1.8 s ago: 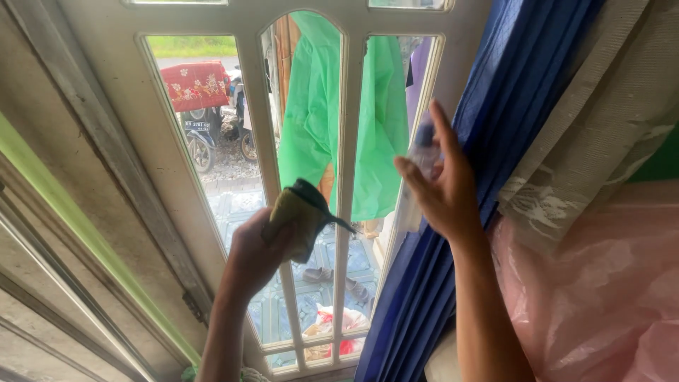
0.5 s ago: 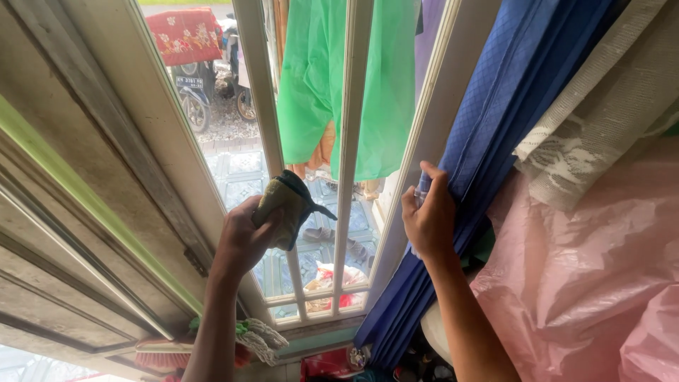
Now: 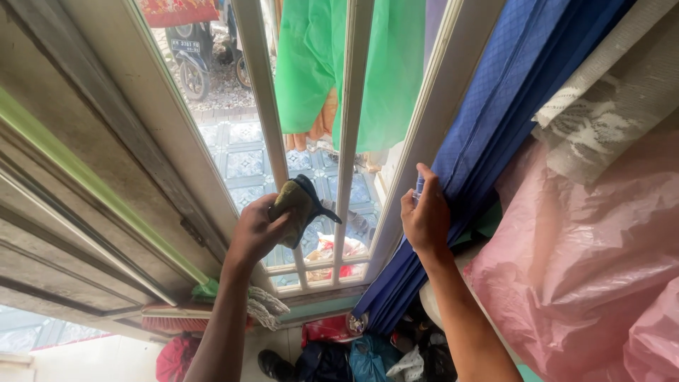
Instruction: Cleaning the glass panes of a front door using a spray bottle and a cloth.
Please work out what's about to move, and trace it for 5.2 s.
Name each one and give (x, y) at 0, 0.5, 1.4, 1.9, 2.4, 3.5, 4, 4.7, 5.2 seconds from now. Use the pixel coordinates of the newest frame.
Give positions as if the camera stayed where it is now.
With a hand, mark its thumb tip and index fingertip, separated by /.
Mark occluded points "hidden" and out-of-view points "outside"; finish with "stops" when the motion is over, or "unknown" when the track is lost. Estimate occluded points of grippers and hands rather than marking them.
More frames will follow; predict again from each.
yellow-green cleaning cloth: (296, 209) (306, 217) (293, 183) (285, 202) (301, 219) (357, 109) outside (383, 79) outside
small clear spray bottle: (418, 195) (396, 211) (463, 68) (394, 180) (392, 210) (399, 121) outside (391, 99) outside
left hand: (295, 211)/(293, 203) (301, 220)/(301, 214) (288, 190)/(281, 181) (283, 208)/(281, 195) (297, 224)/(294, 213) (335, 111)/(326, 93) outside (358, 110)/(368, 87) outside
right hand: (411, 189)/(425, 164) (392, 208)/(398, 190) (472, 35)/outside (386, 177)/(396, 155) (385, 212)/(391, 193) (373, 118)/(406, 83) outside (380, 108)/(394, 78) outside

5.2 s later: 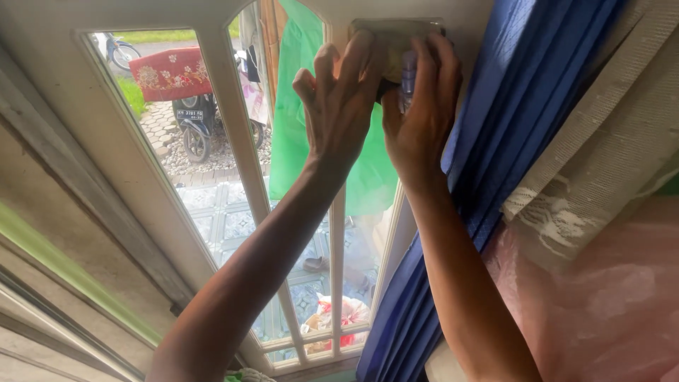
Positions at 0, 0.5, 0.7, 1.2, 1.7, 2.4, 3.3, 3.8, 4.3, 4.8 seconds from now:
yellow-green cleaning cloth: (394, 45) (417, 102) (407, 100) (376, 170) (354, 256) (356, 225) (372, 114) (380, 86) (415, 78) (386, 190)
small clear spray bottle: (407, 85) (415, 154) (410, 151) (385, 186) (360, 269) (368, 238) (385, 139) (394, 111) (410, 145) (392, 225)
left hand: (363, 77)/(376, 39) (390, 117)/(413, 88) (385, 110)/(409, 82) (363, 187)/(370, 178) (341, 269)/(348, 260) (345, 246)/(350, 233) (351, 140)/(363, 118) (358, 120)/(365, 90) (396, 88)/(422, 52) (380, 208)/(388, 200)
right hand: (387, 85)/(414, 40) (394, 150)/(422, 129) (394, 145)/(424, 116) (374, 191)/(386, 165) (351, 265)/(360, 255) (354, 236)/(365, 220) (364, 131)/(385, 116) (382, 116)/(396, 76) (389, 139)/(417, 110) (375, 211)/(398, 193)

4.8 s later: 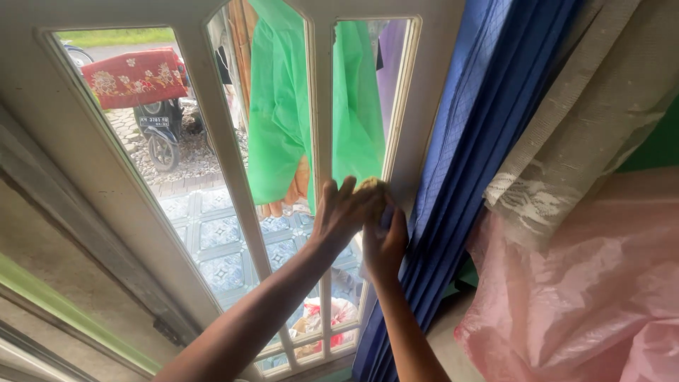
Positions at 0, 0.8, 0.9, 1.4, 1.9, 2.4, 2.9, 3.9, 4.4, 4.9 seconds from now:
yellow-green cleaning cloth: (373, 191) (340, 182) (336, 203) (327, 260) (326, 262) (328, 201) (321, 274) (340, 77) (360, 196) (354, 270)
small clear spray bottle: (382, 225) (350, 200) (346, 221) (336, 272) (334, 270) (349, 211) (334, 278) (370, 79) (374, 207) (365, 275)
left hand: (369, 209)/(376, 201) (326, 198)/(336, 186) (324, 225)/(335, 212) (320, 275)/(326, 264) (321, 282)/(323, 269) (331, 221)/(326, 205) (288, 258)/(289, 245) (302, 180)/(301, 159) (318, 207)/(319, 193) (310, 274)/(311, 261)
right hand: (364, 212)/(386, 193) (337, 199)/(345, 183) (335, 221)/(342, 207) (327, 268)/(332, 260) (327, 270)/(330, 261) (332, 213)/(344, 193) (321, 275)/(327, 264) (361, 78)/(368, 54) (364, 206)/(374, 187) (355, 270)/(363, 267)

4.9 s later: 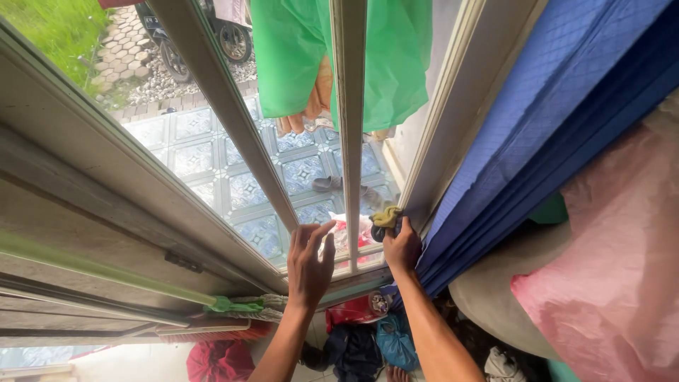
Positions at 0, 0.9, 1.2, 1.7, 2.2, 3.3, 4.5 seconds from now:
yellow-green cleaning cloth: (385, 221) (359, 220) (358, 190) outside outside outside (367, 192)
small clear spray bottle: (398, 227) (368, 231) (365, 203) outside outside outside (380, 209)
left hand: (331, 236)/(332, 222) (341, 232)/(338, 226) (349, 211)/(339, 199) outside outside outside (349, 208)/(353, 196)
right hand: (386, 221)/(396, 216) (361, 224)/(362, 214) (358, 203)/(356, 183) outside outside outside (373, 204)/(375, 189)

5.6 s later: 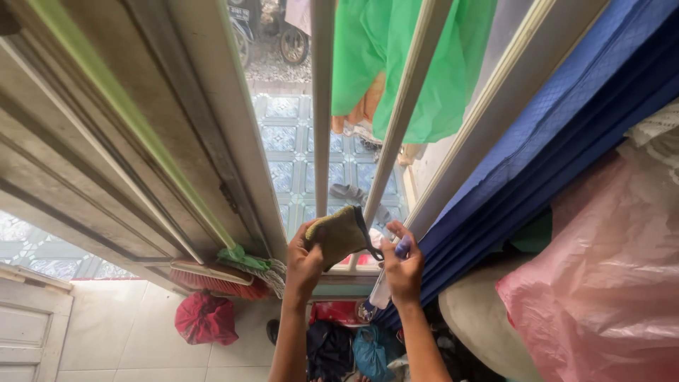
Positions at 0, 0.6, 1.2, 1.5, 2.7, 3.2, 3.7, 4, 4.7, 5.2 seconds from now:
yellow-green cleaning cloth: (339, 236) (340, 227) (371, 220) (428, 171) outside (492, 42) (476, 55) outside (417, 132) (389, 179)
small clear spray bottle: (389, 274) (373, 282) (425, 271) (433, 218) (537, 20) (517, 64) (505, 73) outside (431, 148) (398, 191)
left hand: (323, 236)/(328, 221) (318, 231)/(319, 221) (365, 227)/(367, 209) (414, 164)/(417, 148) (474, 62)/(496, 20) (452, 80)/(480, 60) (439, 95)/(465, 70) outside (403, 150)/(412, 139) (377, 196)/(386, 187)
right hand: (381, 242)/(390, 224) (368, 242)/(368, 235) (416, 232)/(418, 225) (432, 179)/(434, 173) (527, 6)/outside (507, 46)/(517, 30) (497, 57)/(508, 41) outside (422, 137)/(428, 132) (390, 183)/(395, 180)

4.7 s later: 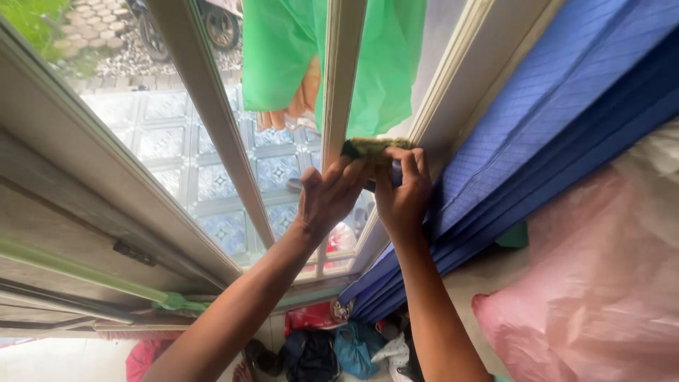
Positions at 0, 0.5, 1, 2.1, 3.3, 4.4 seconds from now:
yellow-green cleaning cloth: (373, 152) (348, 201) (346, 215) (320, 293) (392, 252) (368, 220)
small clear spray bottle: (395, 174) (360, 216) (357, 226) (373, 341) (324, 281) (338, 236)
left hand: (357, 177)/(367, 163) (336, 222)/(346, 210) (338, 237)/(344, 220) (299, 303)/(301, 284) (332, 294)/(325, 275) (356, 234)/(347, 229)
right hand: (381, 160)/(388, 152) (350, 207)/(356, 202) (355, 219)/(355, 213) (366, 287)/(366, 271) (395, 262)/(397, 264) (359, 224)/(364, 223)

